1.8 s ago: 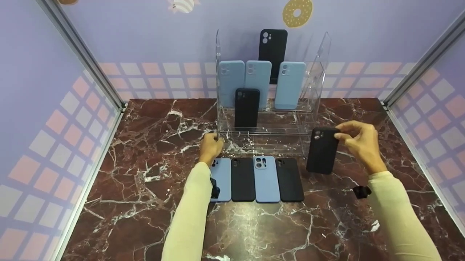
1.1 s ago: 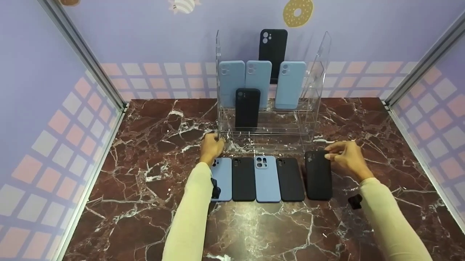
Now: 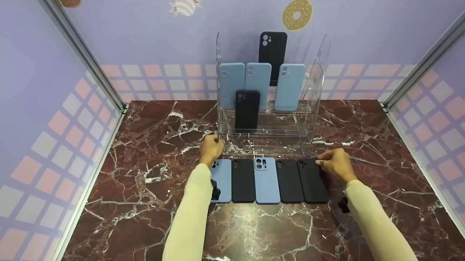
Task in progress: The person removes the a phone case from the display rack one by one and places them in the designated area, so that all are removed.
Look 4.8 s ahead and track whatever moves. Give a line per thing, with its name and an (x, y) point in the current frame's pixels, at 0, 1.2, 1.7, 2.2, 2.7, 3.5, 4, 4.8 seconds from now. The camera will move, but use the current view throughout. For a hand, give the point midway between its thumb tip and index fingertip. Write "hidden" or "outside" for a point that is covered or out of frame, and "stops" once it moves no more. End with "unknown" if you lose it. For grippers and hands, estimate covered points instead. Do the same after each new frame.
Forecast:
black phone case: (247, 111) (247, 111) (247, 111) (248, 111) (247, 113) (256, 106) (279, 110) (330, 134)
right hand: (315, 157) (283, 115) (259, 99) (254, 95) (254, 96) (270, 91) (298, 96) (348, 116)

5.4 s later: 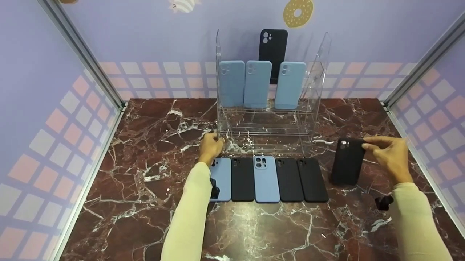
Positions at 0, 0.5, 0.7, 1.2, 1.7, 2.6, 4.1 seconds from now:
black phone case: (348, 162) (346, 175) (343, 177) (338, 179) (336, 180) stops
right hand: (360, 140) (353, 149) (349, 151) (341, 154) (338, 155) (325, 115) (299, 67)

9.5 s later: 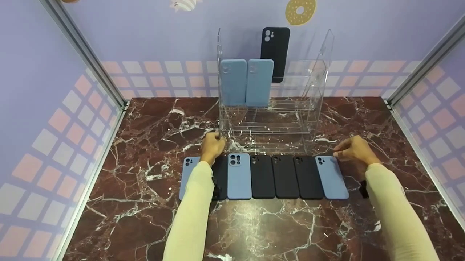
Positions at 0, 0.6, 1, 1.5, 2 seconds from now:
right hand: (331, 150) (320, 119) (294, 94) (273, 72) (266, 69)

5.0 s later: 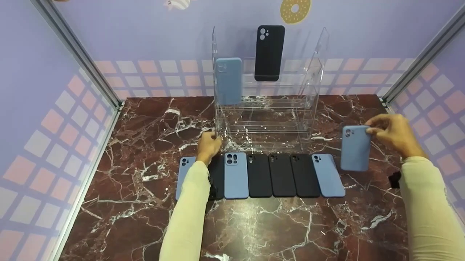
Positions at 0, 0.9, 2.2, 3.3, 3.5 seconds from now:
light blue phone case: (356, 148) (352, 172) (349, 167) stops
right hand: (364, 127) (354, 148) (332, 126) (244, 75) (238, 72)

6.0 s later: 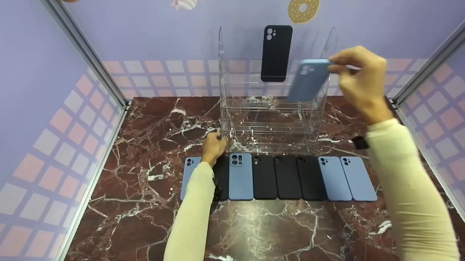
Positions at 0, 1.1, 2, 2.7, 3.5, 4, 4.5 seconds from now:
light blue phone case: (309, 80) (383, 152) (384, 176) (381, 179) stops
right hand: (330, 60) (393, 129) (386, 151) (385, 152) (367, 125) (327, 96) (293, 77)

